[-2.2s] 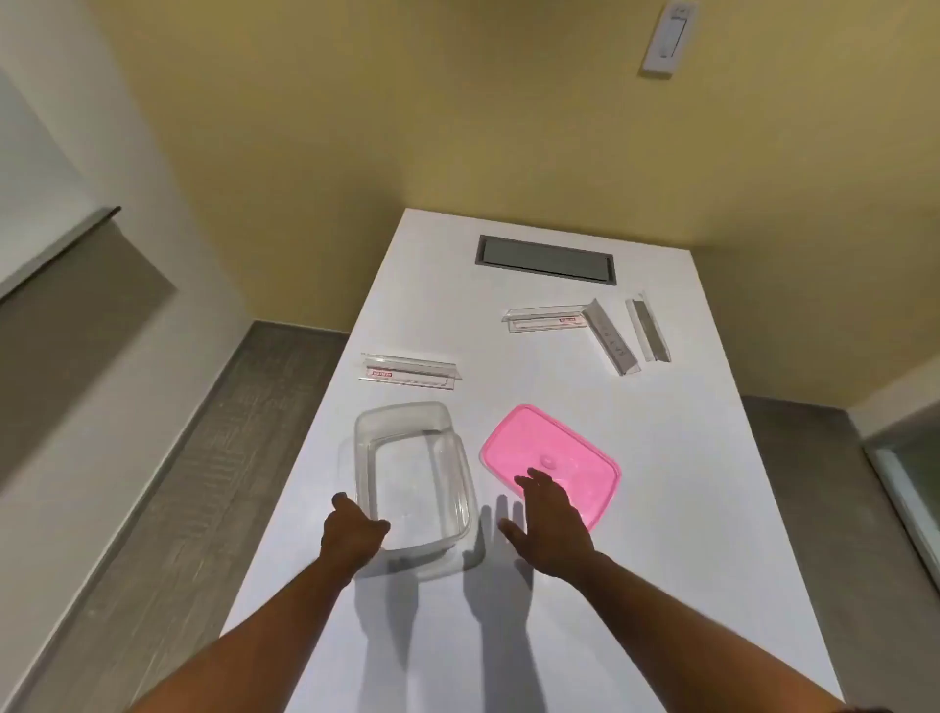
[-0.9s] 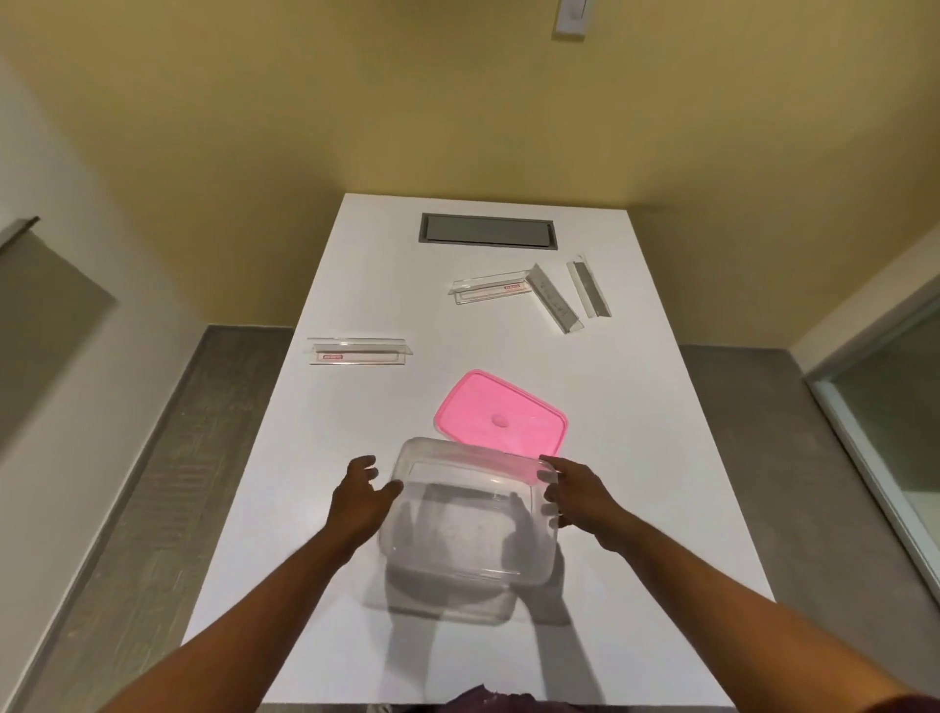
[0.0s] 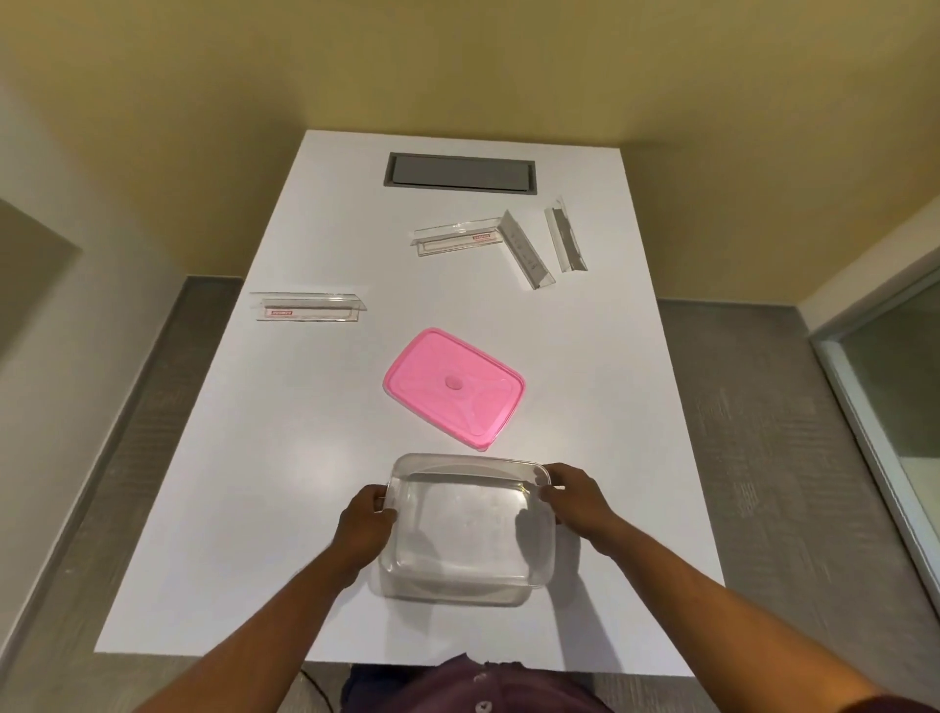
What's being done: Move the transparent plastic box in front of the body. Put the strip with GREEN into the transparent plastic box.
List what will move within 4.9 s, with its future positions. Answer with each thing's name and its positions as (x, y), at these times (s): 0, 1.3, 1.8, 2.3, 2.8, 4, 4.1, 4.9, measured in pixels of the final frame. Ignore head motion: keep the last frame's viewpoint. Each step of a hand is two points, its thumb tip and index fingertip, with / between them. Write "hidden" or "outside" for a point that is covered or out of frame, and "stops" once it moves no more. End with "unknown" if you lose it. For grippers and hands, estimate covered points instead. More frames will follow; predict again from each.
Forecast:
clear name strip (GREEN): (308, 307) (308, 307) (303, 301) (302, 309) (309, 343) (438, 447) (449, 458) (461, 502)
left hand: (388, 513)/(394, 499) (268, 412)/(252, 382) (270, 413)/(256, 383) (271, 414)/(255, 385) (289, 362)/(281, 356) (414, 468)/(423, 410) (428, 480)/(437, 428) (427, 516)/(435, 482)
right hand: (545, 492)/(533, 480) (345, 318)/(354, 319) (349, 287)/(349, 300) (339, 314)/(355, 303) (344, 364)/(355, 350) (463, 450)/(441, 407) (480, 459)/(460, 421) (501, 509)/(487, 478)

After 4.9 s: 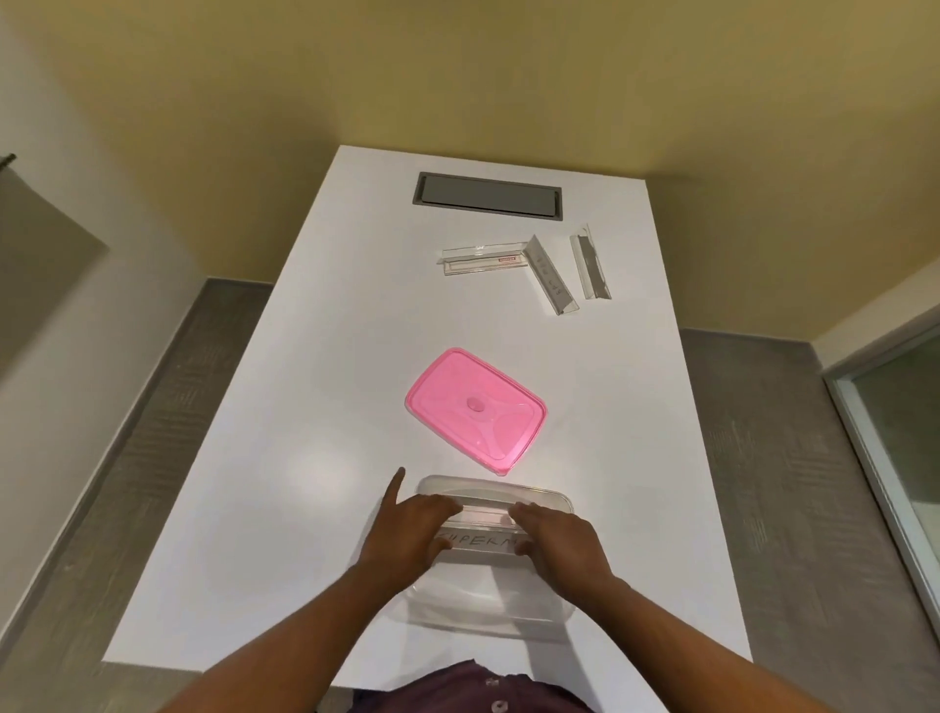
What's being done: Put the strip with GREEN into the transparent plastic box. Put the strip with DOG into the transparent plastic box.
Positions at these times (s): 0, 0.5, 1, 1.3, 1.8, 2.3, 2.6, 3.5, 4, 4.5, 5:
clear name strip (DOG): (483, 257) (483, 257) (483, 257) (483, 257) (483, 257) (483, 257) (483, 257) (473, 262) (459, 266) (471, 334) (501, 415)
left hand: (448, 543)/(457, 509) (431, 516)/(450, 495) (433, 514)/(449, 485) (427, 519)/(444, 492) (433, 495)/(443, 486) (382, 392)/(370, 379) (382, 381)/(364, 360) (378, 393)/(366, 362) (376, 393)/(366, 364) (383, 366)/(385, 336) (464, 381)/(492, 346)
right hand: (521, 541)/(508, 508) (514, 539)/(503, 513) (514, 534)/(505, 506) (516, 544)/(511, 518) (511, 501)/(511, 500) (528, 374)/(526, 378) (517, 305)/(514, 310) (495, 244)/(491, 250) (471, 269)/(471, 268) (495, 334)/(491, 332) (495, 376)/(484, 385)

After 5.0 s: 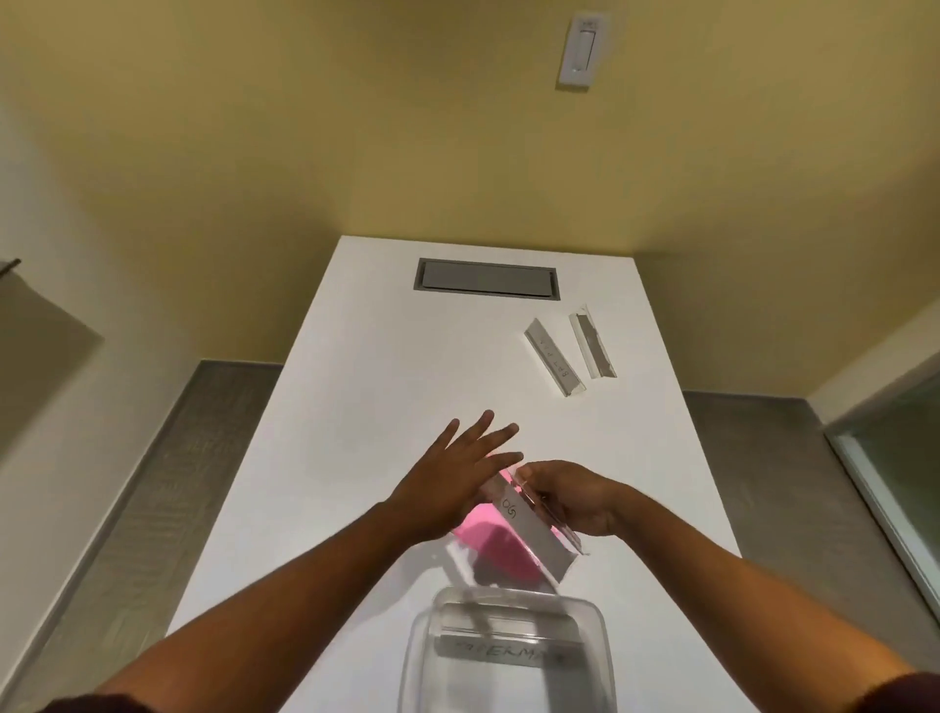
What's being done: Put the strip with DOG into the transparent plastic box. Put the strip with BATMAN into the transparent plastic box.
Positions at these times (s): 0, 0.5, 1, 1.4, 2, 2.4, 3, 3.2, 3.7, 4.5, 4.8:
clear name strip (DOG): (532, 526) (530, 598) (516, 649) stops
clear name strip (BATMAN): (554, 357) (554, 357) (554, 357) (554, 357) (554, 357) (554, 357) (554, 357) (554, 357) (553, 348) (550, 372) (527, 438)
left hand: (491, 491)/(519, 452) (496, 583)/(499, 554) (492, 664)/(493, 623) (467, 634)/(482, 614) (467, 635)/(483, 611) (475, 673)/(488, 642) (413, 516)/(414, 497) (414, 478)/(411, 454) (405, 448)/(399, 421) (404, 448)/(398, 428) (438, 461)/(433, 434)
right hand: (521, 480)/(511, 492) (543, 558)/(539, 559) (552, 662)/(533, 617) (543, 656)/(519, 619) (545, 658)/(524, 622) (535, 656)/(527, 621) (560, 500)/(551, 500) (560, 463)/(551, 462) (563, 368)/(569, 354) (554, 380)/(560, 368) (529, 454)/(519, 434)

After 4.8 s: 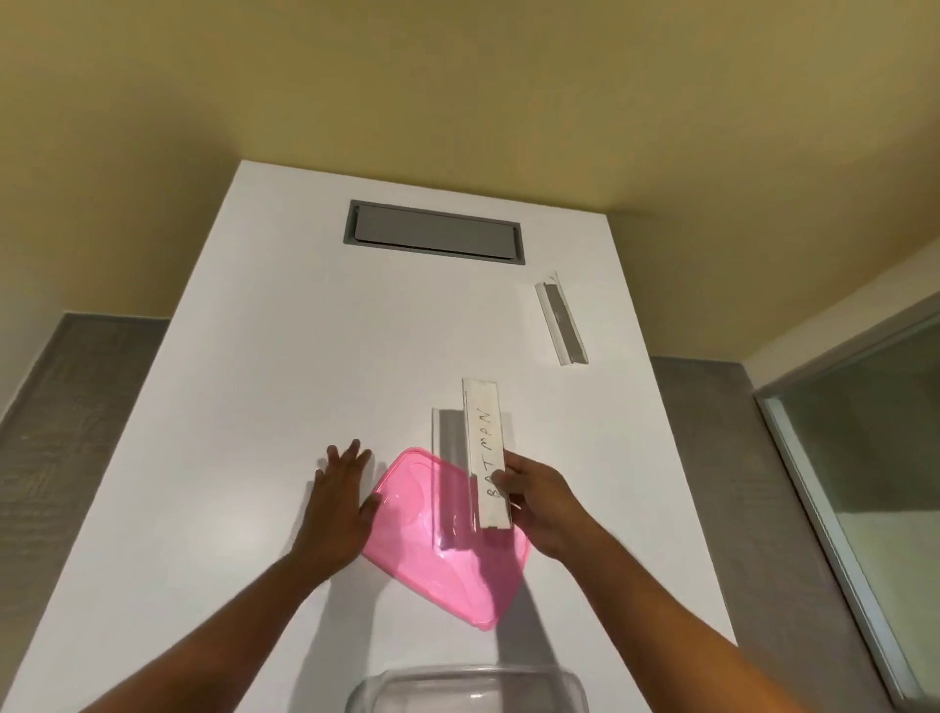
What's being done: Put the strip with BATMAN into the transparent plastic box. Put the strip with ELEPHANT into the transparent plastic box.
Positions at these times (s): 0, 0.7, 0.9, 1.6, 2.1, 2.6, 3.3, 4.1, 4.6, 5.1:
clear name strip (BATMAN): (486, 453) (487, 651) (502, 707) outside outside outside outside stops
left hand: (373, 492)/(366, 452) (469, 647)/(462, 589) (460, 704)/(465, 636) outside outside outside outside (373, 463)/(379, 450) (366, 409)/(366, 379) (364, 413)/(364, 384)
right hand: (492, 485)/(479, 459) (482, 674)/(485, 623) (514, 677)/(569, 583) outside outside outside outside (562, 431)/(562, 436) (575, 326)/(588, 306) (558, 352)/(581, 338)

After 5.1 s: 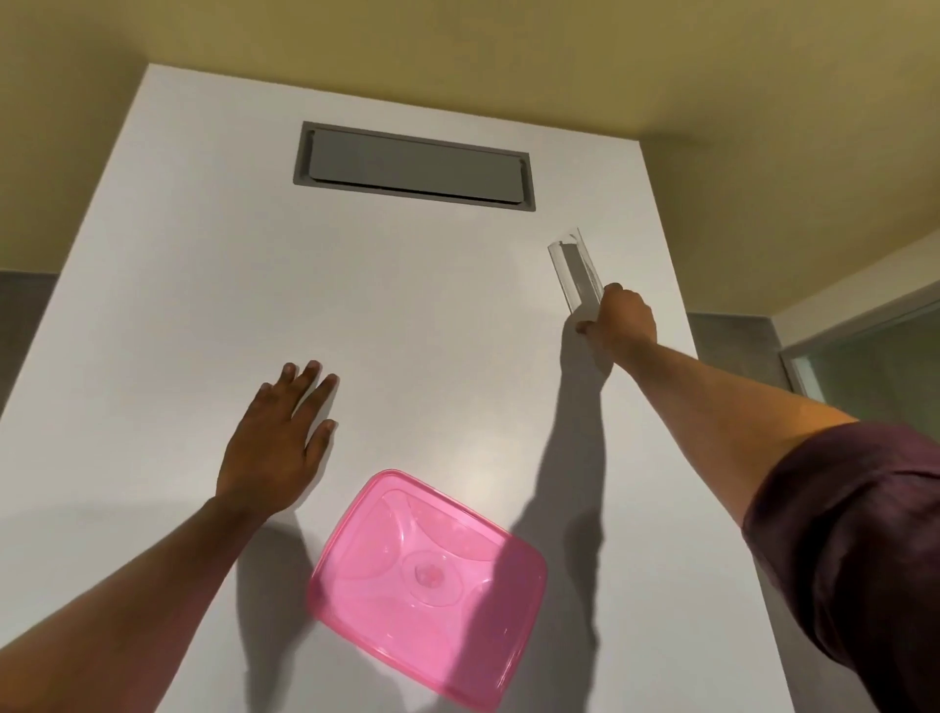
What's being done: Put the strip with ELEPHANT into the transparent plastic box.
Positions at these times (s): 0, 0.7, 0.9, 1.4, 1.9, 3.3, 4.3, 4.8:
clear name strip (ELEPHANT): (580, 279) (561, 413) (542, 522) outside outside outside outside outside
left hand: (325, 423)/(326, 382) (454, 516)/(458, 476) (552, 614)/(511, 532) outside/(443, 696) outside outside outside (347, 686)/(338, 640)
right hand: (579, 330)/(608, 311) (544, 490)/(583, 445) (521, 608)/(545, 558) outside outside outside outside (517, 681)/(532, 677)

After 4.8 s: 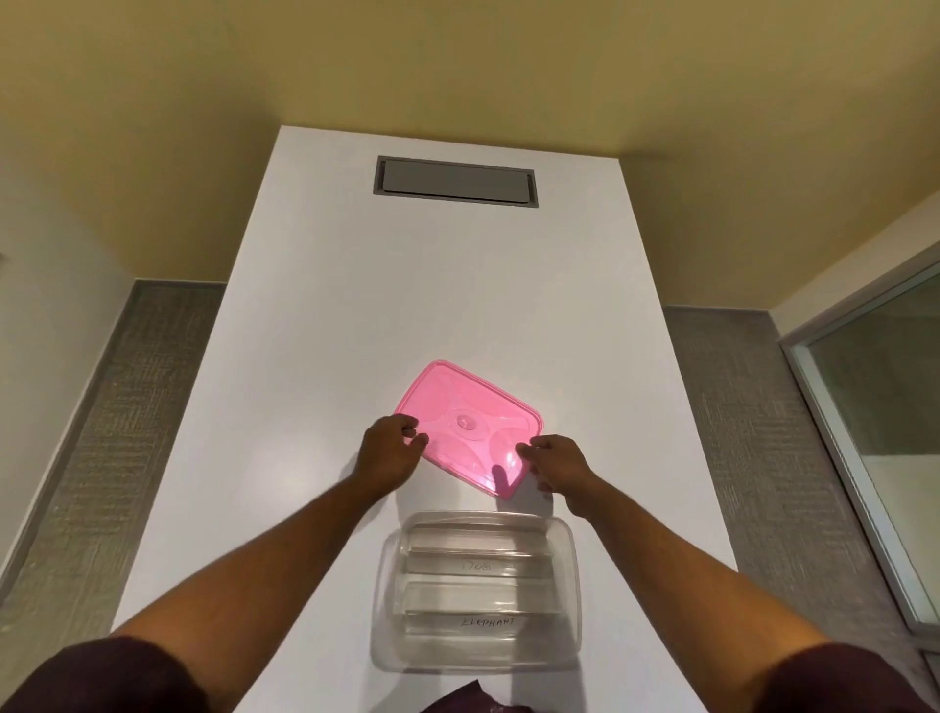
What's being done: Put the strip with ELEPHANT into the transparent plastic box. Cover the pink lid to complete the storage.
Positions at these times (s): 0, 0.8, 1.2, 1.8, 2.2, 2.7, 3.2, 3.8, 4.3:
pink plastic lid: (467, 425) (484, 422) (495, 414) (473, 411) (479, 488) (480, 570) (482, 580) (481, 570) (484, 566)
left hand: (423, 435)/(416, 424) (437, 403)/(414, 382) (420, 374)/(415, 358) (383, 405)/(393, 416) (389, 490)/(391, 512) (390, 569)/(392, 547) (393, 577)/(391, 568) (395, 573)/(391, 597) (398, 565)/(393, 599)
right hand: (518, 449)/(528, 452) (545, 437)/(550, 449) (565, 454)/(550, 452) (576, 437)/(567, 439) (574, 516)/(576, 515) (572, 604)/(579, 594) (572, 627)/(584, 625) (573, 604)/(578, 619) (576, 594)/(582, 612)

